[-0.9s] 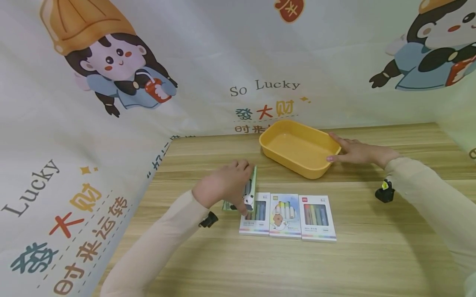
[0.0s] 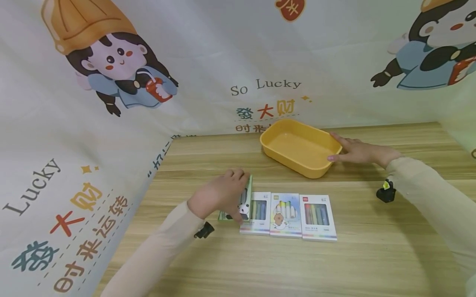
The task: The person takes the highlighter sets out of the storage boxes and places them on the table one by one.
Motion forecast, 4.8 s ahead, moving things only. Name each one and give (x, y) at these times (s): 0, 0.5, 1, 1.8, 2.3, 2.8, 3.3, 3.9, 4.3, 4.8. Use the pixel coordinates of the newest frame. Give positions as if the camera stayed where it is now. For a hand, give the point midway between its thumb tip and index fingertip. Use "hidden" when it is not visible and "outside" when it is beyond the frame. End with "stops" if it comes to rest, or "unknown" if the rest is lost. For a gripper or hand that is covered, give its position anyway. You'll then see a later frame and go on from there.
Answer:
green panda highlighter box: (236, 200) (233, 203) (231, 206) (227, 210) stops
left hand: (241, 194) (238, 197) (236, 201) (232, 203) (232, 206) stops

